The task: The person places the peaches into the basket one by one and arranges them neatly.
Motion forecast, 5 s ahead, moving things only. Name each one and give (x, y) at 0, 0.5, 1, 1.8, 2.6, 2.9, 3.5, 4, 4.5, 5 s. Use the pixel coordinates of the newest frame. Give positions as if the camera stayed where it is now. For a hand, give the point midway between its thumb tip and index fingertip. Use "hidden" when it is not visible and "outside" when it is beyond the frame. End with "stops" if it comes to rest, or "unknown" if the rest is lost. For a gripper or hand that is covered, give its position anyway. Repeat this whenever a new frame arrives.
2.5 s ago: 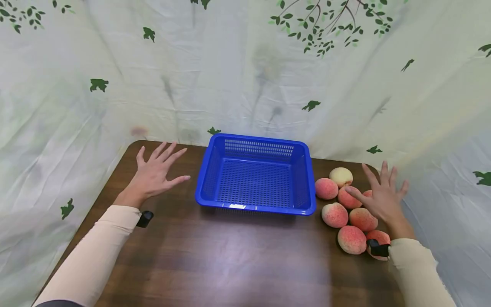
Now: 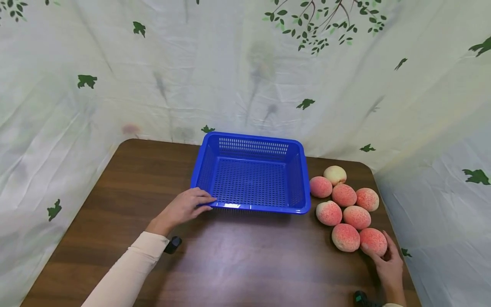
pink peach: (373, 242) (373, 243) (374, 242) (383, 231) (338, 178) (313, 160) (278, 145) (257, 143) (237, 148) (226, 156)
right hand: (367, 235) (368, 235) (370, 236) (381, 227) (334, 174) (309, 155) (273, 141) (252, 140) (231, 146) (221, 155)

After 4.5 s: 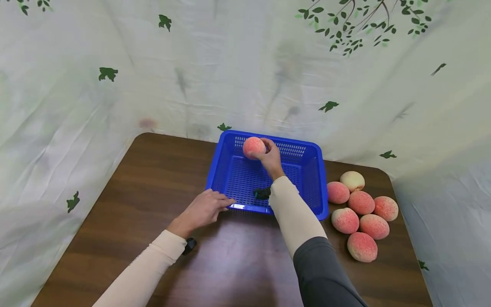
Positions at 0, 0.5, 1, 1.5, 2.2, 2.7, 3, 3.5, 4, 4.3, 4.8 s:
pink peach: (254, 148) (242, 156) stops
right hand: (248, 146) (237, 154) (233, 156) (241, 151) (301, 152) (353, 171) (374, 188) (391, 226) (369, 243) (360, 243) (358, 241)

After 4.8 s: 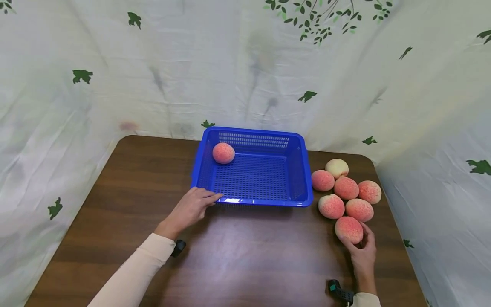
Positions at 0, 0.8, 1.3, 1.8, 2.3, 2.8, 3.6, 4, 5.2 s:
pink and cream peach: (349, 230) (357, 231) (368, 227) (365, 209) (351, 186) (331, 157) (286, 135) (271, 144) (245, 154)
right hand: (343, 227) (352, 228) (366, 225) (363, 205) (348, 180) (327, 152) (281, 131) (266, 141) (236, 151)

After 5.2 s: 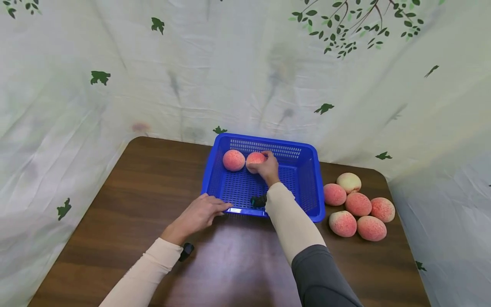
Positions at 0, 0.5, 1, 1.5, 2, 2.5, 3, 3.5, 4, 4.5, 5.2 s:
pink and cream peach: (371, 229) (371, 229) (371, 229) (371, 229) (371, 229) (371, 229) (371, 229) (380, 230) (380, 230) (386, 232) (398, 223)
right hand: (247, 159) (247, 157) (259, 153) (299, 155) (334, 169) (370, 191) (384, 211) (372, 221) (368, 219) (374, 222) (386, 214)

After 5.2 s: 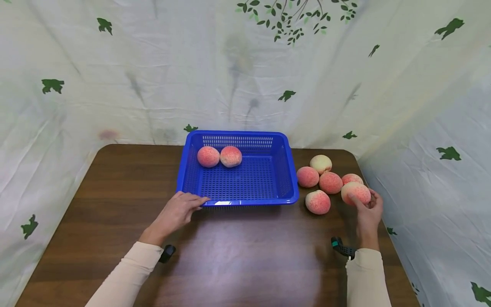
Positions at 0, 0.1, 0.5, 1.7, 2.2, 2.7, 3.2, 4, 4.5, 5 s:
pink and cream peach: (355, 194) (354, 190) (339, 171) (274, 144) (259, 146) (256, 153) (251, 155) stops
right hand: (353, 190) (351, 186) (335, 168) (267, 141) (253, 144) (250, 150) (245, 154) (245, 154) (257, 141) (269, 141)

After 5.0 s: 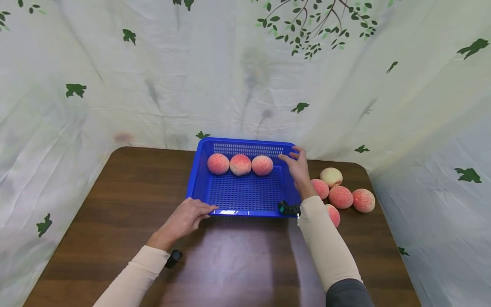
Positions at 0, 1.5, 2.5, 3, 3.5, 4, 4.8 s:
pink and cream peach: (364, 200) (364, 200) (367, 200) (375, 198) (368, 178) (333, 159) (267, 152)
right hand: (280, 150) (360, 175) (359, 197) (369, 193) (361, 172) (325, 153) (258, 148)

